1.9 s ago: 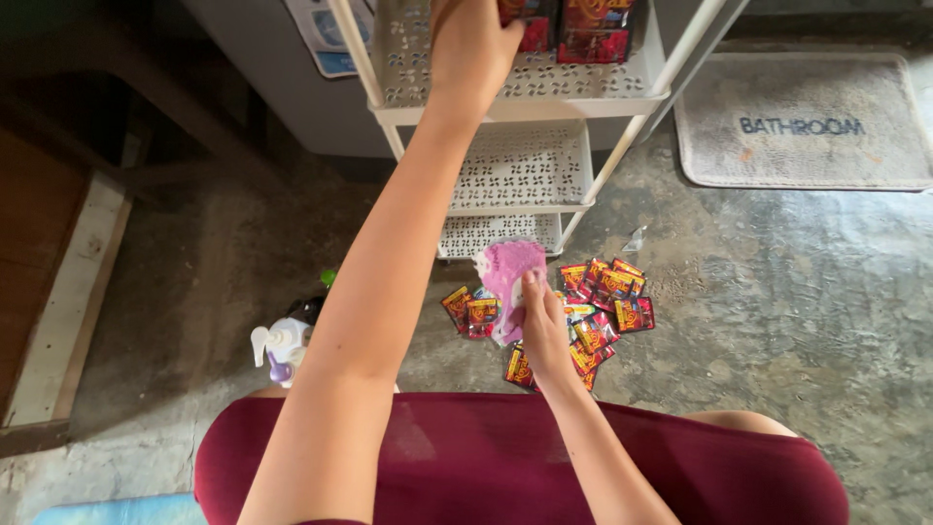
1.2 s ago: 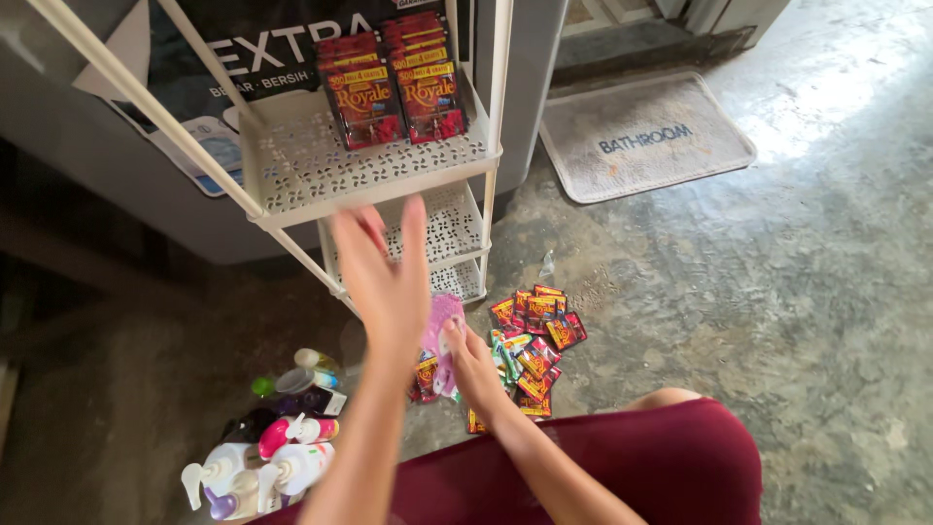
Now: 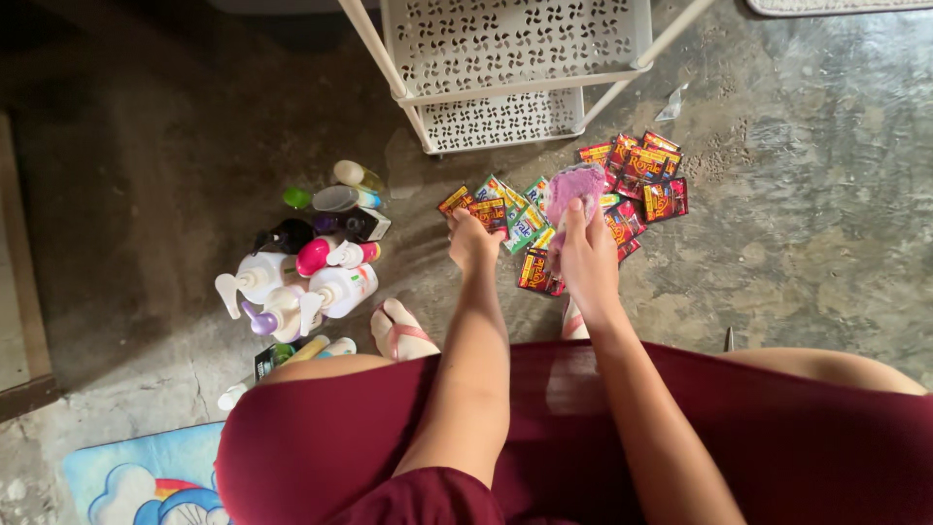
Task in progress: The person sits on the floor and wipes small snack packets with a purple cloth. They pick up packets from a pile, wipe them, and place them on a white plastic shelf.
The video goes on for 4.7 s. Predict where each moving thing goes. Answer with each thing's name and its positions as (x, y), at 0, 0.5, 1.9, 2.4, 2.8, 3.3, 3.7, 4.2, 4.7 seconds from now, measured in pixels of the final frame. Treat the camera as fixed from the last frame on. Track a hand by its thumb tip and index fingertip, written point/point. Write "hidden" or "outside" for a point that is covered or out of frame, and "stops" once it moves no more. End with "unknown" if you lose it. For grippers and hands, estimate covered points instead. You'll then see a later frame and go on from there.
purple cloth: (574, 194) (583, 188) (415, 259) (539, 184) (501, 208) (562, 191) (453, 246) (440, 264) (472, 257)
red Royale sachet: (456, 204) (456, 204) hidden (424, 296) (435, 265) (436, 276) (451, 318) (455, 323) (460, 328)
red Royale sachet: (490, 217) (509, 231) stops
left hand: (502, 234)/(466, 214) (475, 219)/(437, 213) (376, 259)/(492, 223) (431, 234)/(438, 182) (471, 210)/(476, 202) (392, 206)/(439, 175) (410, 224)/(504, 202) (450, 243)/(509, 222) (426, 241)/(497, 206)
right hand: (575, 204)/(562, 218) (584, 199)/(572, 219) (446, 330)/(415, 261) (585, 180)/(556, 142) (536, 210)/(516, 185) (558, 217)/(577, 216) (458, 298)/(457, 207) (473, 285)/(470, 250) (482, 313)/(489, 249)

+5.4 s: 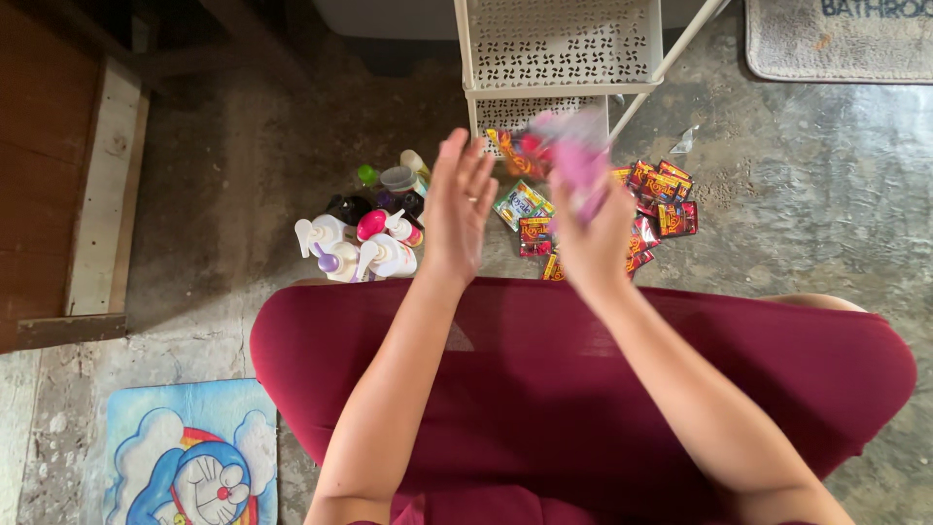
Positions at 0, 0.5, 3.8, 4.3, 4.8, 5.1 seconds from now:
purple cloth: (577, 157) (458, 247) (669, 90) (663, 87) (646, 100) (650, 185)
red Royale sachet: (522, 152) (487, 196) hidden hidden hidden hidden
left hand: (444, 149)/(463, 127) (414, 160)/(501, 132) unknown
right hand: (549, 181)/(550, 175) (462, 286)/(472, 207) (672, 89)/(654, 99) (666, 85)/(648, 96) (633, 105)/(630, 111) (580, 199)/(589, 194)

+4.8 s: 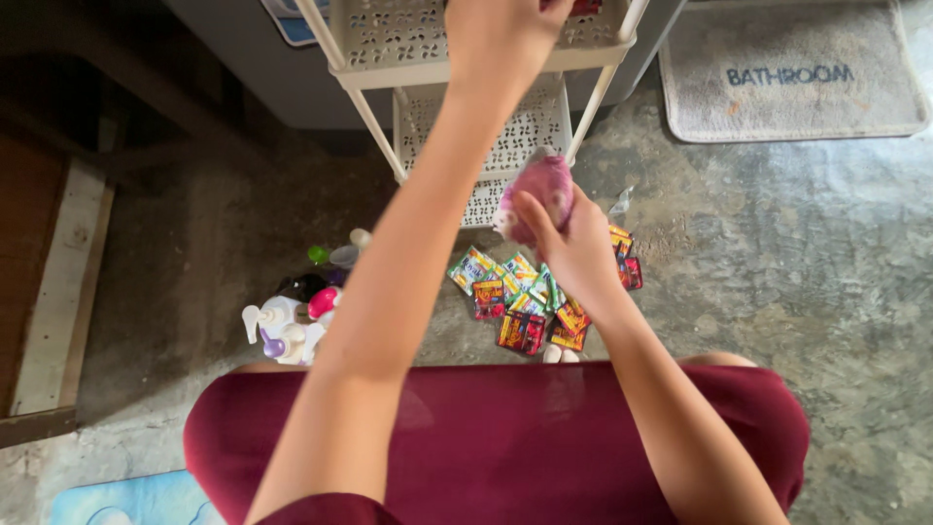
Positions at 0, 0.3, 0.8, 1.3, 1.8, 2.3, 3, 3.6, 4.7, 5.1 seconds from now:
purple cloth: (536, 194) (575, 252) (606, 297) (610, 295) (542, 227) (549, 206) (433, 269) (411, 296) (409, 296) (512, 231)
red Royale sachet: (628, 273) (628, 273) (628, 273) (565, 255) (490, 235) (426, 249) (393, 269) (437, 261) (423, 282) (418, 289)
right hand: (521, 201)/(527, 201) (512, 268)/(524, 261) (603, 289)/(635, 283) (613, 290)/(632, 301) (534, 217)/(541, 227) (538, 221)/(540, 204) (424, 303)/(422, 256) (418, 319)/(421, 255) (414, 323)/(415, 260) (521, 223)/(493, 224)

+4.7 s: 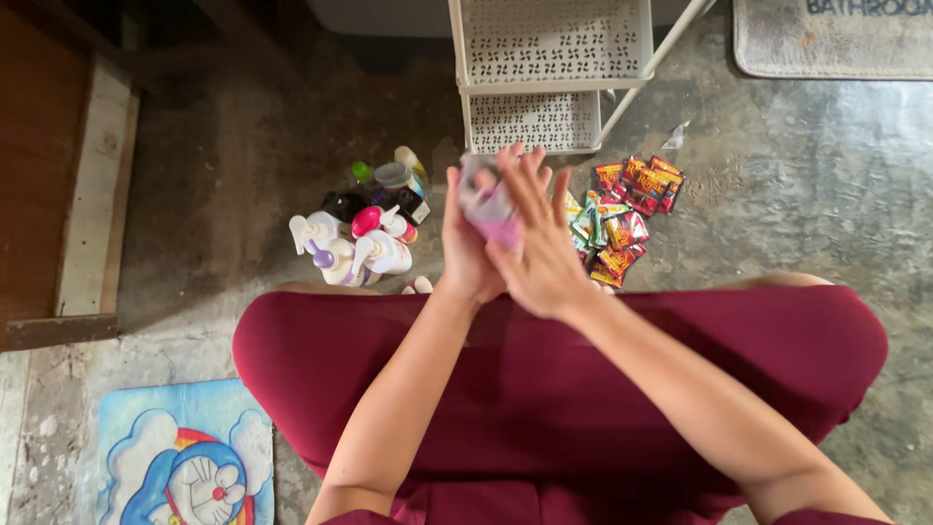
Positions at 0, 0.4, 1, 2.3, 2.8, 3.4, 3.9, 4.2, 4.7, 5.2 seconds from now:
purple cloth: (491, 204) (591, 148) (506, 228) (477, 259) (550, 179) (514, 177) (555, 167) (549, 198) (624, 166) (503, 224)
red Royale sachet: (510, 187) (503, 194) (484, 185) (452, 194) (465, 198) (510, 229) (541, 251) (538, 249) (533, 245) hidden
left hand: (448, 170)/(519, 145) (469, 161)/(515, 142) (468, 163)/(482, 143) (375, 168)/(468, 110) (387, 163)/(493, 119) (502, 190)/(549, 167) (537, 199)/(577, 209) (520, 197)/(581, 217) (512, 188)/(570, 219) (476, 178)/(553, 157)
right hand: (499, 230)/(496, 169) (607, 137)/(568, 142) (505, 235)/(516, 230) (483, 256)/(479, 228) (533, 204)/(532, 194) (509, 221)/(513, 150) (577, 160)/(564, 189) (542, 201)/(545, 194) (648, 155)/(614, 147) (507, 262)/(496, 202)

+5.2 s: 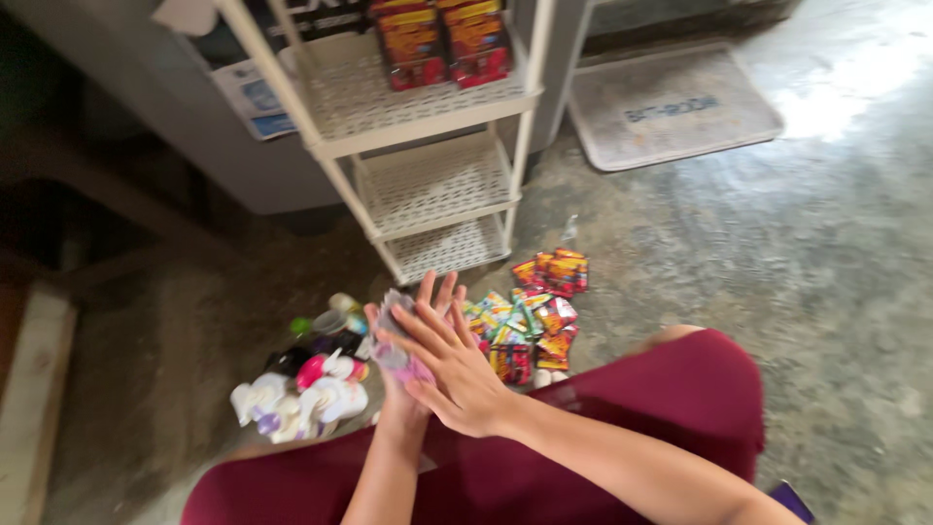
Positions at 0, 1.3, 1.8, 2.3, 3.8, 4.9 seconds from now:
purple cloth: (401, 338) (498, 243) (498, 240) (488, 251) (540, 279) (402, 285)
red Royale sachet: hidden (458, 335) (458, 335) (458, 335) hidden (409, 324)
left hand: (372, 305)/(435, 271) (380, 95)/(364, 88) unknown
right hand: (412, 370)/(391, 322) (499, 221)/(486, 236) (495, 229)/(485, 231) (485, 250)/(487, 271) (527, 288)/(531, 283) (400, 323)/(386, 284)

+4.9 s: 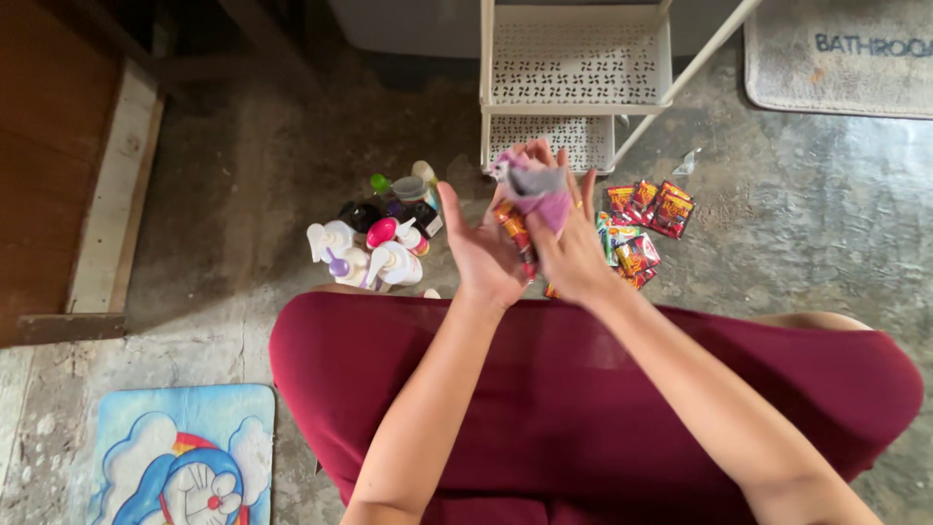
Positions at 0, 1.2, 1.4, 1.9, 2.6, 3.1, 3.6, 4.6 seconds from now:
purple cloth: (535, 191) (537, 192) (482, 264) (506, 222) (583, 151) (518, 208) (485, 255) (585, 194)
red Royale sachet: (516, 236) (510, 232) (494, 211) (509, 227) (528, 248) (484, 234) (497, 228) (526, 212)
left hand: (436, 193)/(518, 170) (425, 197)/(519, 168) (404, 201)/(503, 150) (453, 209)/(509, 167) (466, 185)/(551, 180) (411, 207)/(497, 165) (430, 211)/(505, 171) (496, 186)/(524, 153)
right hand: (522, 234)/(513, 184) (524, 231)/(513, 183) (498, 282)/(482, 231) (514, 246)/(503, 190) (579, 168)/(564, 146) (511, 247)/(497, 195) (501, 273)/(499, 213) (561, 185)/(563, 196)

